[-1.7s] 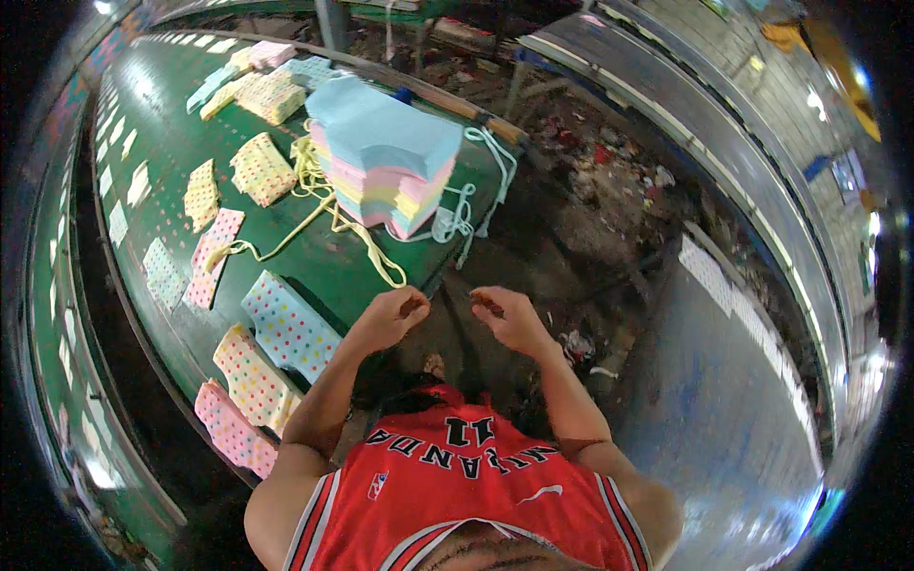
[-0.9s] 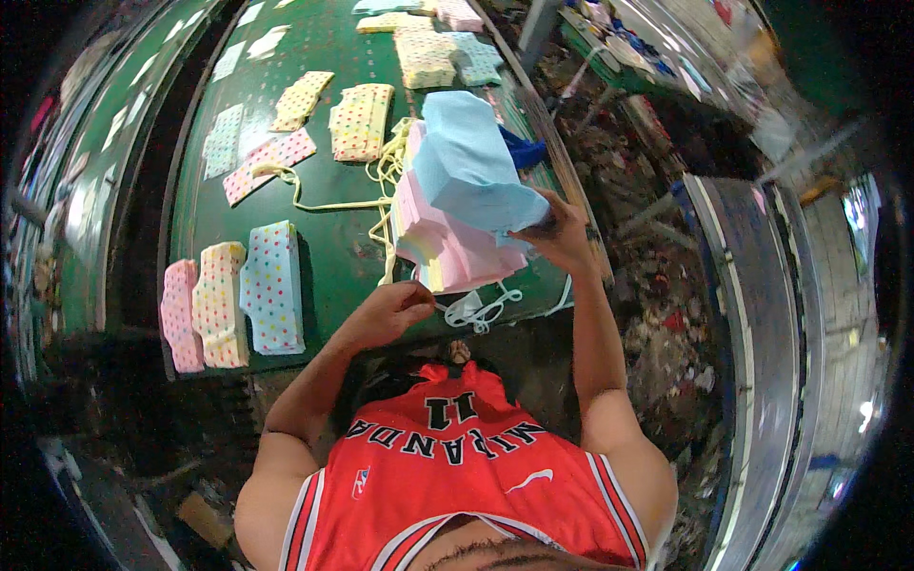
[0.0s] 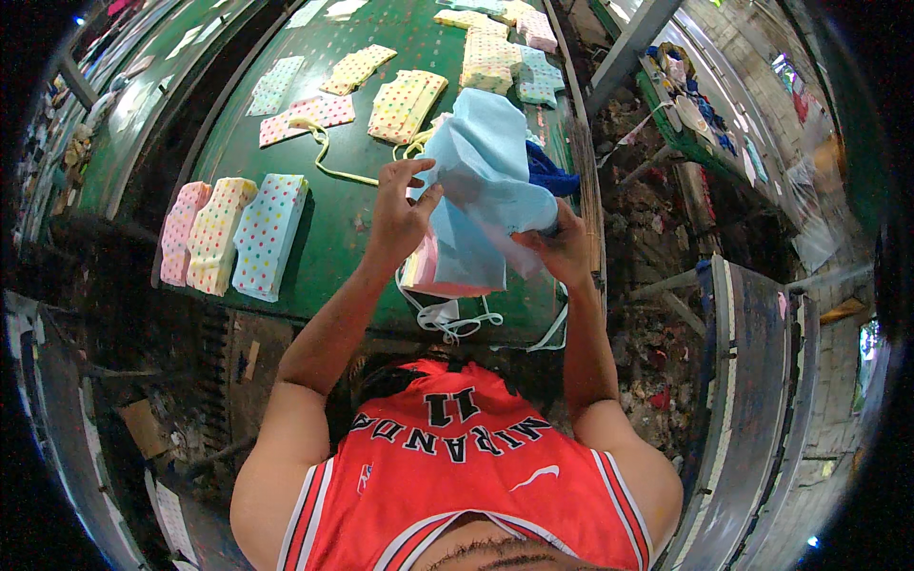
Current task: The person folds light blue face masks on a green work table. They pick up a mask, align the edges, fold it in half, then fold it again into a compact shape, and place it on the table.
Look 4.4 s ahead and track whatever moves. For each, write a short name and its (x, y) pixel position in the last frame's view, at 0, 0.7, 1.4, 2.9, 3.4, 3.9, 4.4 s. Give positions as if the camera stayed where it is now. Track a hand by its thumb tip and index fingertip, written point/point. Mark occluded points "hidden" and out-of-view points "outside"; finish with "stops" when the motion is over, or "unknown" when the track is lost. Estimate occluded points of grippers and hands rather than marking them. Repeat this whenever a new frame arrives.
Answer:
bundle of light blue fabric pieces: (486, 171) (473, 174) (479, 190) (485, 178) (483, 170) stops
left hand: (440, 192)/(429, 163) (444, 232)/(462, 211) (413, 213)/(416, 190) (496, 237)/(485, 182) (499, 215)/(477, 179) (484, 181)/(480, 171) (391, 108)/(468, 127)
right hand: (514, 239)/(529, 204) (461, 272)/(484, 222) (527, 209)/(525, 197) (538, 211)/(529, 202) (477, 281)/(498, 214) (508, 244)/(525, 193) (536, 252)/(516, 226)

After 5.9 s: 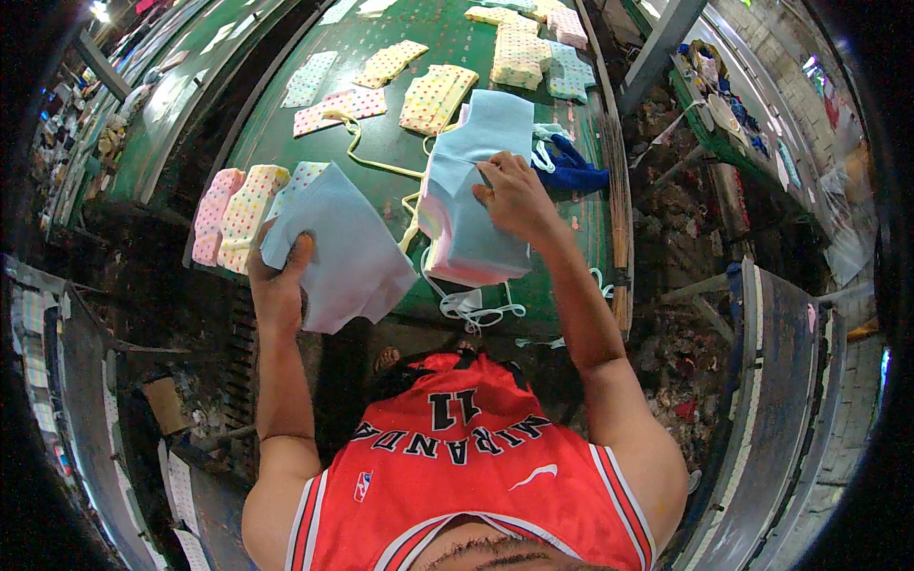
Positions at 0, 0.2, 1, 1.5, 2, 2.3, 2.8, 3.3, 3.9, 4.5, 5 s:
bundle of light blue fabric pieces: (340, 250) (346, 252) (332, 252) (292, 233) (309, 222) (344, 251) (337, 256) (354, 258) (342, 255) stops
small batch of light blue fabric pieces: (483, 186) (483, 186) (487, 185) (482, 177) (470, 215) (450, 204) (369, 247) (316, 246) (327, 251) hidden hidden
left hand: (305, 236)/(291, 218) (309, 239)/(294, 222) (306, 244)/(295, 219) (274, 223)/(275, 207) (282, 211)/(279, 209) (302, 238)/(295, 233) (300, 259)/(311, 246) (266, 228)/(305, 236) (304, 252)/(312, 247) (306, 255)/(313, 250) (311, 246)/(314, 243)
right hand: (479, 190)/(484, 169) (479, 190)/(483, 170) (475, 200)/(476, 173) (482, 207)/(484, 180) (492, 208)/(511, 184) (469, 209)/(490, 186) (371, 240)/(386, 218) (326, 238)/(350, 226) (340, 260)/(362, 245) (356, 268)/(370, 244) (484, 207)/(485, 183)

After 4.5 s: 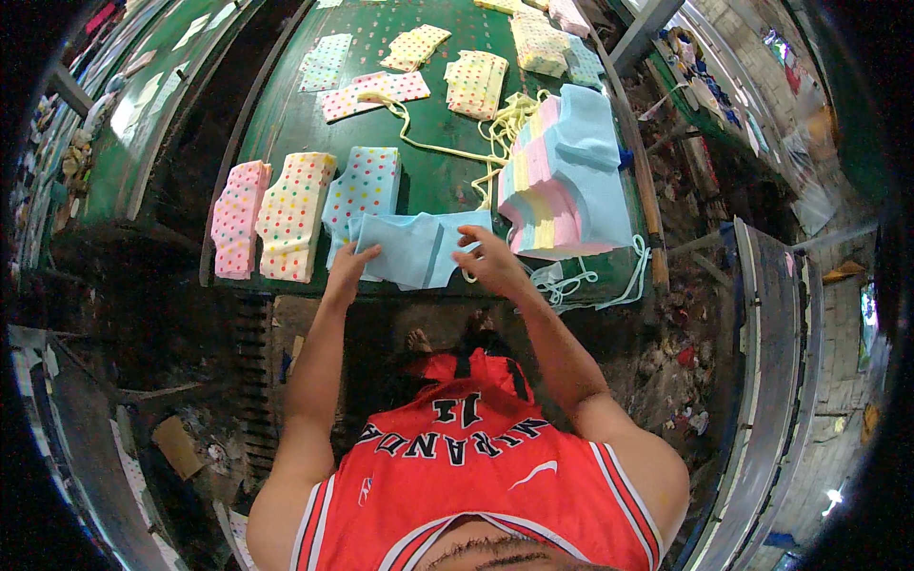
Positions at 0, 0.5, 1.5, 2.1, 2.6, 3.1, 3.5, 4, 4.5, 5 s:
bundle of light blue fabric pieces: (421, 246) (436, 238) (462, 223) (418, 232) (401, 247) (403, 248) (404, 247) (402, 242) (405, 241) (425, 231)
small batch of light blue fabric pieces: (590, 164) (585, 159) (591, 111) (481, 248) (460, 242) (460, 242) (411, 224) (384, 240) hidden hidden
left hand: (379, 248)/(378, 243) (400, 236)/(396, 234) (441, 221)/(421, 217) (397, 231)/(386, 222) (361, 242)/(362, 240) (360, 242)/(362, 240) (360, 241)/(362, 239) (334, 223)/(353, 230) (366, 241)/(367, 240) (394, 238)/(392, 220)
right hand: (458, 255)/(464, 229) (596, 188)/(597, 169) (609, 122)/(613, 98) (515, 235)/(501, 229) (489, 229)/(476, 229) (478, 237)/(480, 227) (445, 212)/(444, 199) (402, 244)/(403, 227) (432, 246)/(435, 235) (480, 256)/(479, 249)

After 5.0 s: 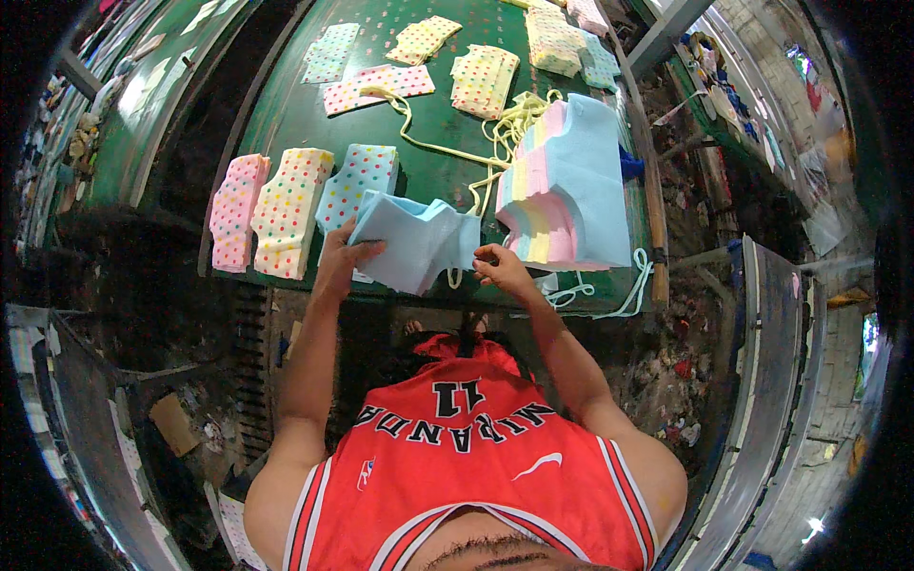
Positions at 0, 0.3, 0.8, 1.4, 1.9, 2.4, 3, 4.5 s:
bundle of light blue fabric pieces: (414, 240) (429, 243) (418, 223) (333, 302) (262, 374) (215, 387) (152, 300) (116, 212)
left hand: (381, 246)/(382, 226) (386, 241)/(402, 215) (333, 222)/(349, 195) (243, 346)/(250, 328) (231, 424)/(230, 412) (205, 432)/(207, 425) (139, 328)/(140, 323) (97, 225)/(103, 220)
right hand: (474, 263)/(475, 254) (472, 272)/(472, 247) (500, 240)/(473, 237) (415, 261)/(402, 223) (302, 314)/(296, 267) (230, 327)/(227, 330) (169, 269)/(165, 268) (138, 197)/(136, 196)

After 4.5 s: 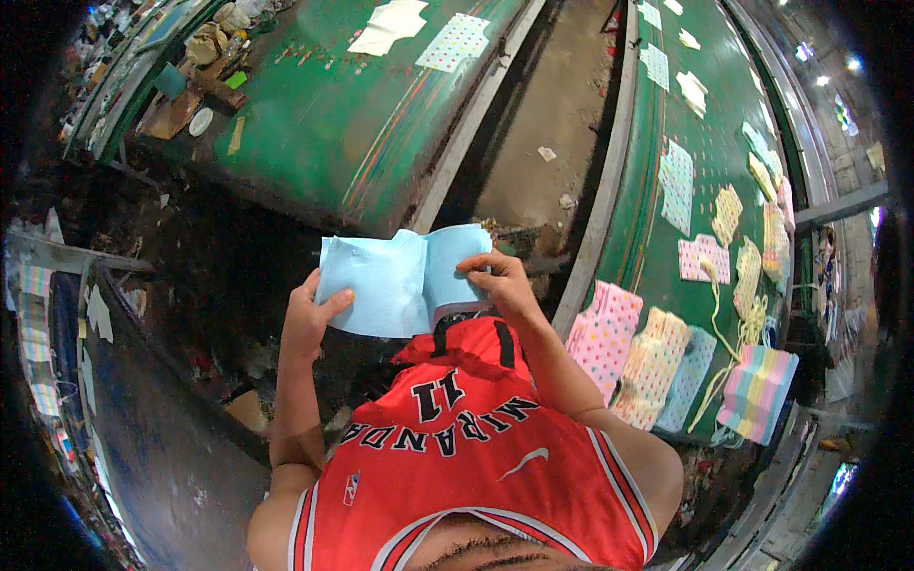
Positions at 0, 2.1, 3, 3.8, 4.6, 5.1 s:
bundle of light blue fabric pieces: (404, 280) (508, 11) outside outside outside outside
left hand: (352, 293)/(348, 272) (474, 19)/(467, 25) outside outside outside outside
right hand: (471, 278)/(462, 270) (543, 6)/(537, 4) outside outside outside outside

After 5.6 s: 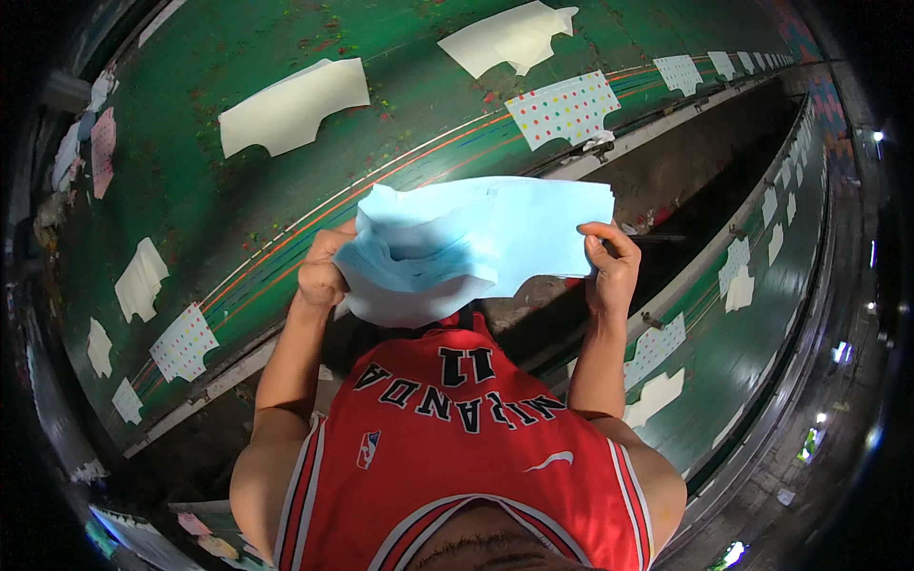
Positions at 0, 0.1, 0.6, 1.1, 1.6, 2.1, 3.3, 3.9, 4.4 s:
bundle of light blue fabric pieces: (471, 246) (489, 221) (538, 171) (669, 133) (690, 126) (656, 100) (709, 70) (724, 81) (726, 84)
single light blue fabric piece: hidden hidden hidden hidden (712, 117) (672, 113) (683, 95) stops
left hand: (336, 290)/(374, 262) (350, 270)/(385, 246) (379, 181)/(407, 165) (582, 144)/(587, 119) (660, 127)/(657, 120) (647, 100)/(638, 90) (715, 70)/(701, 65) (723, 68)/(715, 68) (724, 70)/(719, 70)
right hand: (584, 239)/(581, 232) (600, 214)/(597, 207) (650, 167)/(647, 165) (738, 143)/(733, 141) (727, 117)/(723, 109) (692, 110)/(690, 102) (709, 71)/(703, 52) (720, 73)/(710, 68) (722, 73)/(718, 66)

